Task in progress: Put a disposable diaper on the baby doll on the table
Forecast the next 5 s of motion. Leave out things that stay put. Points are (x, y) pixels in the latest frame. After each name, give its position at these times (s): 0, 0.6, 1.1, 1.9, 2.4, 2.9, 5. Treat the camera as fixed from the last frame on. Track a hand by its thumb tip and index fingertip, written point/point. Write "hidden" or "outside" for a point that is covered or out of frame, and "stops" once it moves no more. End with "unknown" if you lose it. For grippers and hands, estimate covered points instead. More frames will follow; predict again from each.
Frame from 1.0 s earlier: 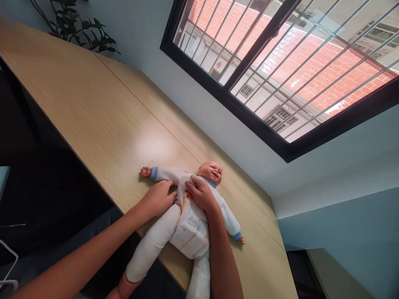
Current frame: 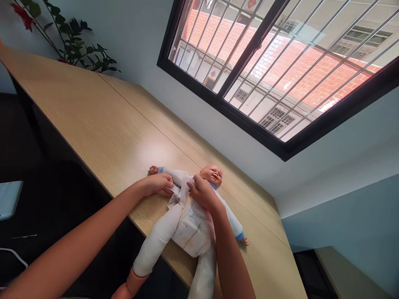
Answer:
white printed disposable diaper: (192, 226) (190, 226) (187, 228) (177, 227) (180, 228) (183, 225) (200, 233)
right hand: (189, 184)/(195, 188) (179, 189)/(183, 192) (184, 190)/(180, 188) (177, 200)/(179, 202) (176, 199)/(181, 198) (199, 197)/(192, 196) unknown

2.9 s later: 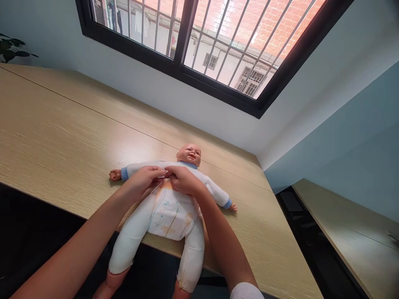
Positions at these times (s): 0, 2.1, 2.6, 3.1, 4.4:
white printed disposable diaper: (171, 208) (191, 209) (181, 206) (170, 203) (176, 201)

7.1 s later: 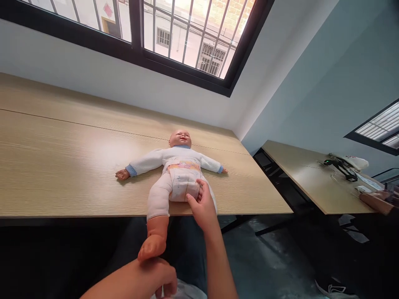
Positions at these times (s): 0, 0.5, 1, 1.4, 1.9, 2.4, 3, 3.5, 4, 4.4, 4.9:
baby doll in white outfit: (181, 173) (187, 174) (187, 170) (187, 162) stops
white printed disposable diaper: hidden (185, 182) (185, 179) (184, 176) (184, 174) (185, 175) (184, 178) (180, 182) stops
left hand: (171, 294)/outside (169, 225)/(166, 207) (183, 195)/(181, 185) (179, 209)/(176, 187) (181, 187)/(183, 167) (183, 173)/(178, 158) (192, 172)/(200, 169) (189, 180)/(199, 170) (178, 167)/(170, 170) (175, 164)/(171, 170) (174, 163)/(168, 170)

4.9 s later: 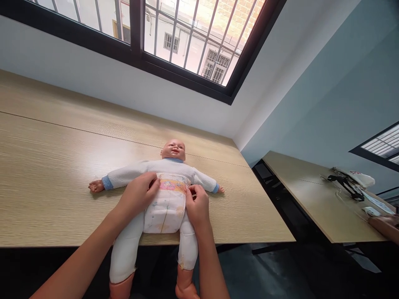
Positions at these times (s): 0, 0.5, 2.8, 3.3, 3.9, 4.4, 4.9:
baby doll in white outfit: (167, 190) (167, 190) outside outside outside stops
white printed disposable diaper: (166, 203) (165, 206) outside outside outside outside outside
right hand: (189, 189)/(186, 193) (186, 197)/(186, 200) outside outside outside outside outside

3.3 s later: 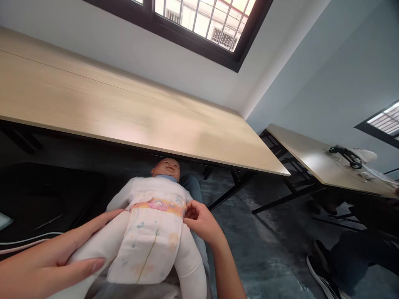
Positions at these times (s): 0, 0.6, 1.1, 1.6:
left hand: (101, 253)/(118, 210) (155, 205)/(136, 215) (145, 200)/(134, 212) (115, 204)/(107, 213)
right hand: (179, 223)/(184, 215) (176, 211)/(185, 221) (186, 212)/(189, 222) (198, 228)/(197, 235)

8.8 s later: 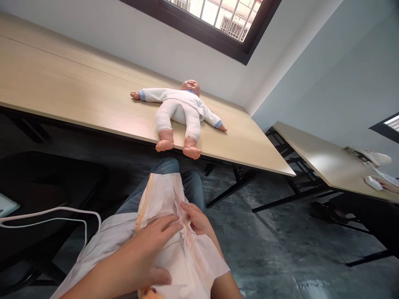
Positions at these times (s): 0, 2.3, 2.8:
white printed disposable diaper: (171, 241) (167, 222) (167, 221)
left hand: (162, 279)/(185, 227) (145, 172)/(150, 172) (134, 167)/(124, 158)

